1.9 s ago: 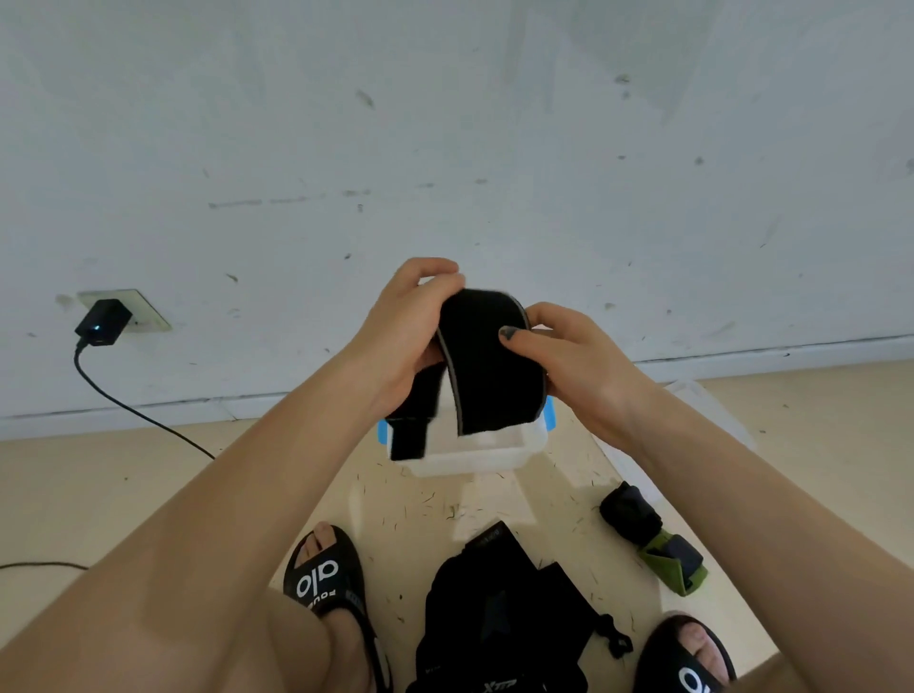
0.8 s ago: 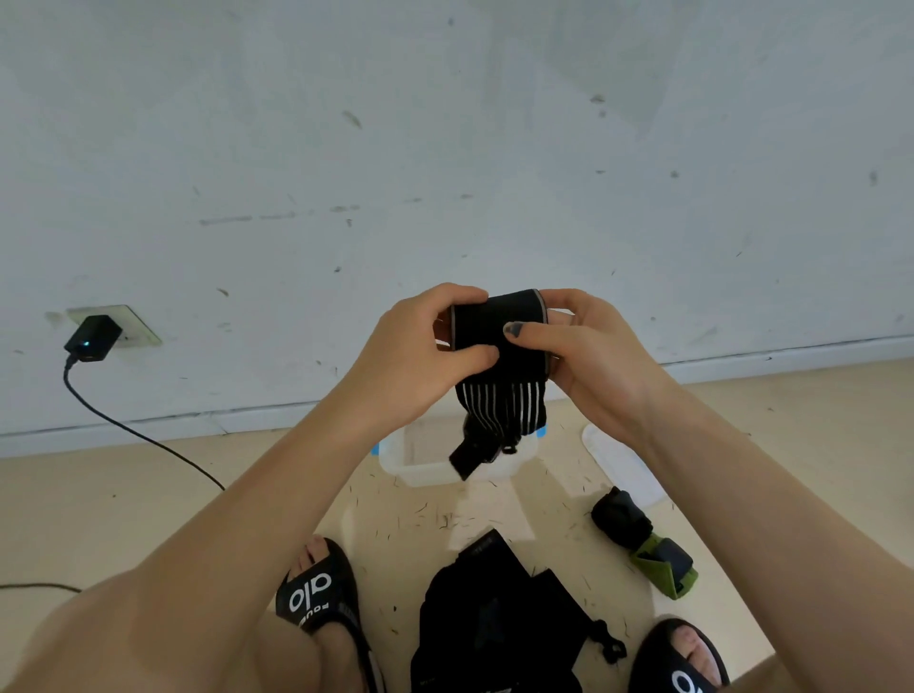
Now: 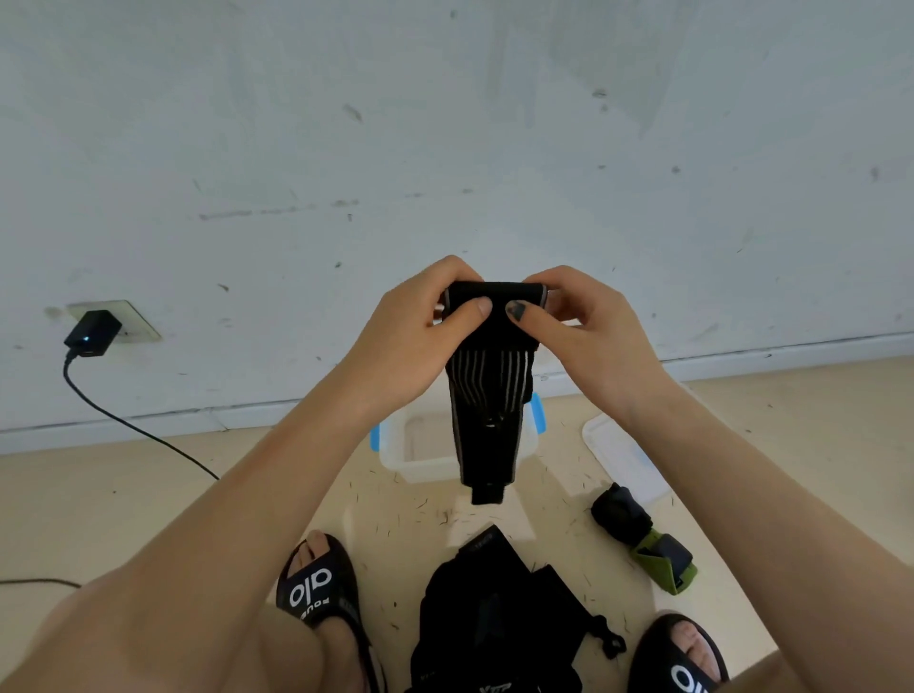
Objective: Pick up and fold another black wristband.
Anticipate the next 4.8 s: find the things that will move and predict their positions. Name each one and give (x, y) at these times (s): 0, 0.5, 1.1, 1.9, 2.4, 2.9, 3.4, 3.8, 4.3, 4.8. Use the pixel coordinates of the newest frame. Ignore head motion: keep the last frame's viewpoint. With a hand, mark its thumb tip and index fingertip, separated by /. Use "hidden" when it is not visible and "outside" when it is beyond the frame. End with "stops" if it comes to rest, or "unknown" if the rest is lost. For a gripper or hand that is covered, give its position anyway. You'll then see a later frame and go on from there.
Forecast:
black wristband with grey edging and stripes: (493, 364) (501, 371) (498, 369) (500, 370) (513, 380) (502, 375) (491, 385) (505, 359) (501, 368) (502, 368)
left hand: (484, 298)/(488, 304) (483, 289)/(497, 289) (477, 307)/(494, 306) (477, 302)/(500, 299) (489, 309)/(512, 297) (488, 324)/(505, 298) (483, 315)/(501, 301) (482, 304)/(499, 293) (482, 302)/(501, 288) (481, 294)/(502, 287)

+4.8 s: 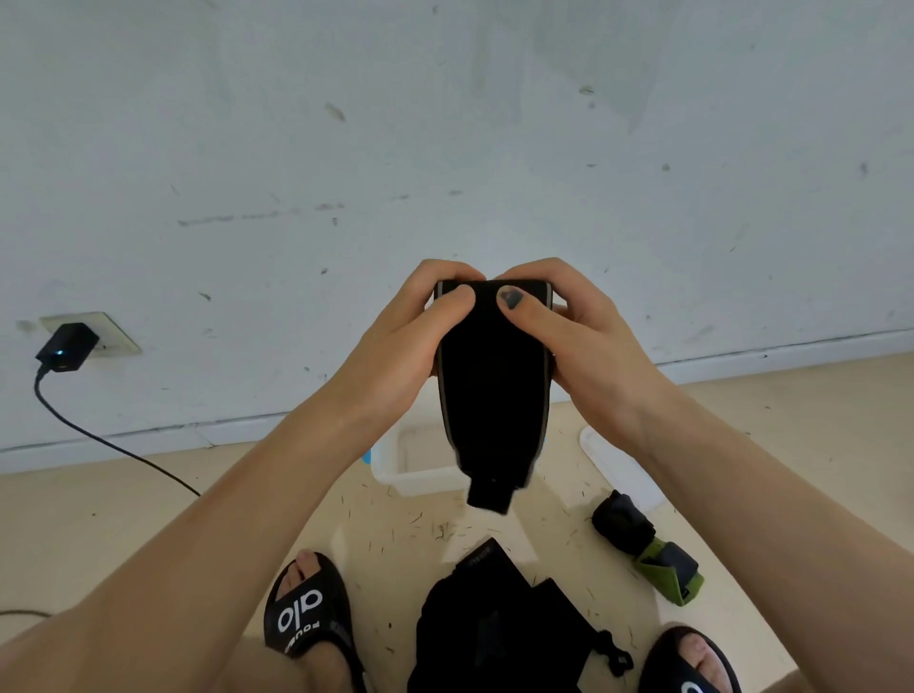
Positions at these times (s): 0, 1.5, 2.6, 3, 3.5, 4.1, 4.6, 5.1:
black wristband with grey edging and stripes: (494, 369) (485, 357) (490, 368) (492, 373) (483, 365) (485, 341) (470, 319) (482, 309)
left hand: (469, 290)/(492, 283) (464, 294)/(479, 285) (461, 301)/(475, 285) (477, 301)/(481, 286) (474, 292)/(482, 286) (471, 313)/(473, 296) (450, 300)/(446, 282) (473, 317)/(468, 290)
right hand: (507, 297)/(495, 295) (493, 310)/(488, 292) (496, 296)/(491, 308) (498, 297)/(491, 306) (496, 308)/(493, 305) (496, 310)/(488, 311) (473, 350)/(480, 323) (501, 320)/(518, 272)

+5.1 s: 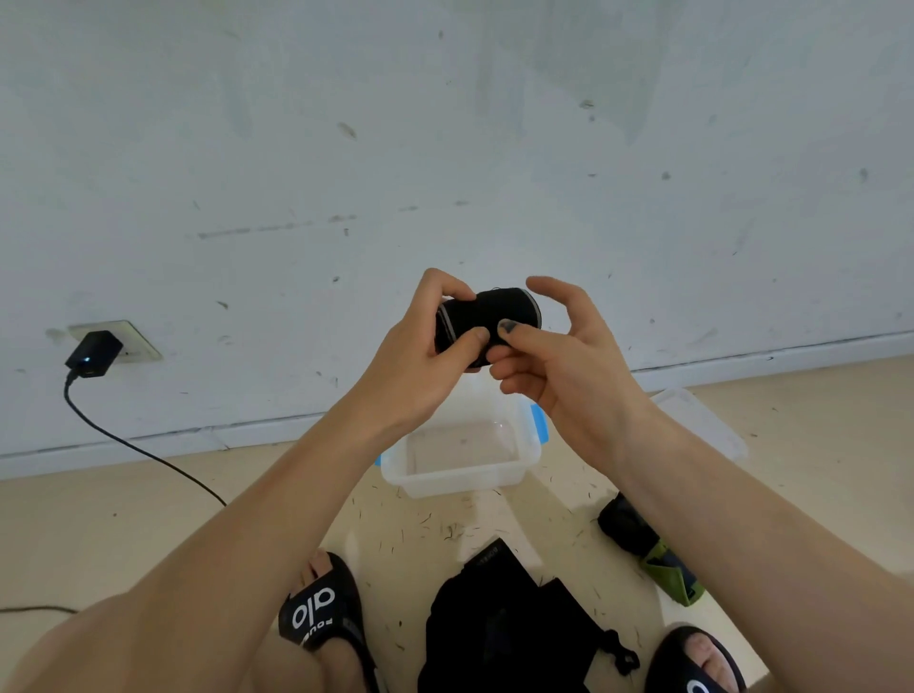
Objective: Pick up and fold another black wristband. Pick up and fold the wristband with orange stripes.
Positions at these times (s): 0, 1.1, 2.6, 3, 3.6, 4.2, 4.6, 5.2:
black wristband with grey edging and stripes: (487, 317) (582, 470) (615, 569) (615, 569) (600, 552) (615, 614) stops
black XTEP wristband: (497, 663) (497, 663) (507, 691) outside (501, 678) (514, 664) (508, 673) outside
left hand: (479, 325)/(473, 299) (594, 468)/(563, 453) (498, 649)/(483, 592) (490, 655)/(484, 604) (483, 606)/(480, 614) (481, 583)/(492, 589) (472, 564)/(483, 570) (467, 655)/(467, 639)
right hand: (505, 328)/(521, 281) (647, 436)/(635, 394) (600, 634)/(593, 631) (571, 642)/(572, 593) (602, 555)/(621, 546) (561, 605)/(546, 591) (518, 657)/(518, 626) (598, 682)/outside

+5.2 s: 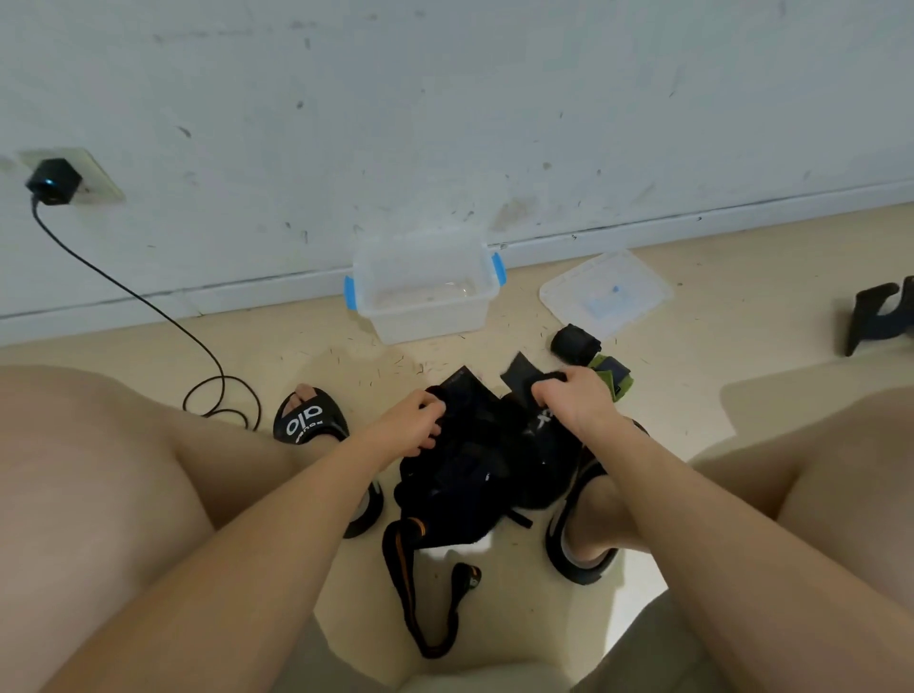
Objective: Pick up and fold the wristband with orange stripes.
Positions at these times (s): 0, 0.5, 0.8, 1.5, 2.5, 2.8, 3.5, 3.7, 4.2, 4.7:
black XTEP wristband: (540, 436) (520, 440) (498, 423) (436, 417) (431, 405) (418, 407) (409, 422) (404, 433) (393, 415) (430, 435)
black wristband with small white logo: hidden hidden hidden (513, 470) (504, 445) (490, 375) (438, 355) (427, 366) (477, 373) (479, 371)
left hand: (441, 403)/(440, 404) (489, 464)/(496, 434) (489, 425)/(498, 417) (423, 429)/(436, 404) (421, 402)/(425, 388) (411, 377)/(396, 344) (423, 335)/(433, 337) (402, 326)/(414, 325) (400, 332)/(415, 357) (467, 390)/(474, 387)
right hand: (542, 398)/(549, 399) (515, 413)/(514, 413) (508, 391)/(493, 400) (533, 483)/(522, 444) (516, 445)/(515, 440) (508, 349)/(513, 349) (480, 301)/(478, 279) (466, 401)/(453, 377) (475, 335)/(461, 338) (486, 333)/(474, 316)

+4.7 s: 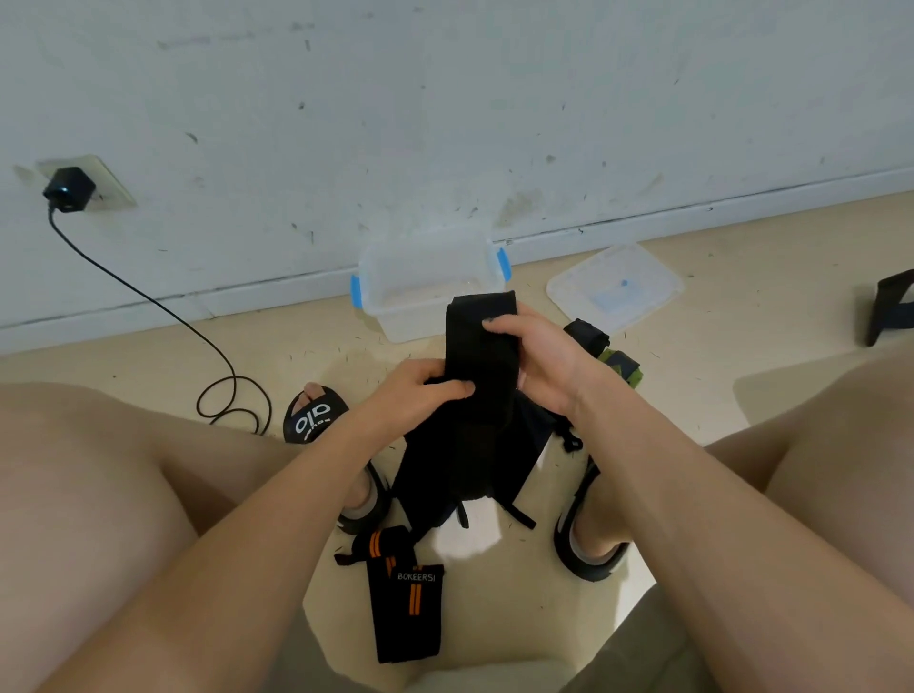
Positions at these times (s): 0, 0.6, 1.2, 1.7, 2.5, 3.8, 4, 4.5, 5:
black XTEP wristband: (431, 429) (416, 430) (409, 432) (421, 439) (391, 420) (407, 440) (406, 411) (403, 399) (428, 416)
black wristband with small white logo: (480, 364) (454, 387) (438, 374) (443, 370) (451, 371) (506, 343) (483, 362) (535, 426) (478, 405)
left hand: (468, 383)/(475, 380) (399, 332)/(402, 327) (410, 326)/(404, 324) (417, 321)/(416, 313) (345, 302)/(360, 315) (408, 403)/(402, 409) (395, 341)/(399, 378) (395, 382)/(390, 371) (447, 366)/(456, 378)
right hand: (486, 325)/(474, 309) (508, 437)/(482, 429) (509, 443)/(502, 423) (474, 437)/(462, 417) (588, 385)/(566, 375) (560, 336)/(586, 316) (569, 367)/(560, 353) (574, 389)/(552, 394) (523, 403)/(502, 398)

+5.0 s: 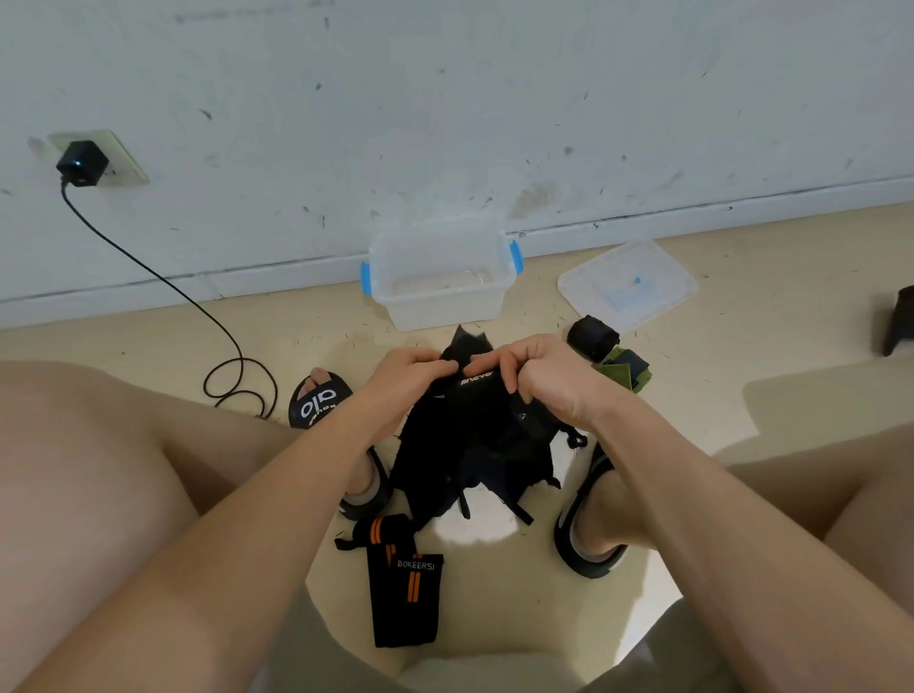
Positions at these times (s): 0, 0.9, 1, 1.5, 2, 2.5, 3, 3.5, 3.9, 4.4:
black XTEP wristband: (433, 407) (403, 405) (400, 409) (398, 399) stops
black wristband with small white logo: (493, 403) (535, 429) (538, 428) (540, 418) (534, 422) stops
black BOKEERSI wristband: (476, 375) (476, 375) (476, 375) (476, 375) (473, 367) (471, 371) (468, 373) (484, 303) (471, 290) (442, 258)
left hand: (456, 358)/(464, 371) (383, 373)/(405, 359) (378, 374)/(403, 363) (394, 366)/(393, 358) (385, 378)/(397, 358) (402, 420)/(392, 384) (459, 408)/(446, 362) (480, 393)/(467, 363) (452, 291)/(460, 279) (397, 244)/(411, 222)
right hand: (532, 399)/(511, 393) (561, 408)/(554, 400) (566, 405)/(558, 393) (562, 398)/(563, 379) (482, 392)/(484, 366) (484, 373)/(488, 366) (471, 363)/(471, 379) (512, 276)/(501, 291) (481, 241)/(482, 266) (449, 212)/(482, 248)

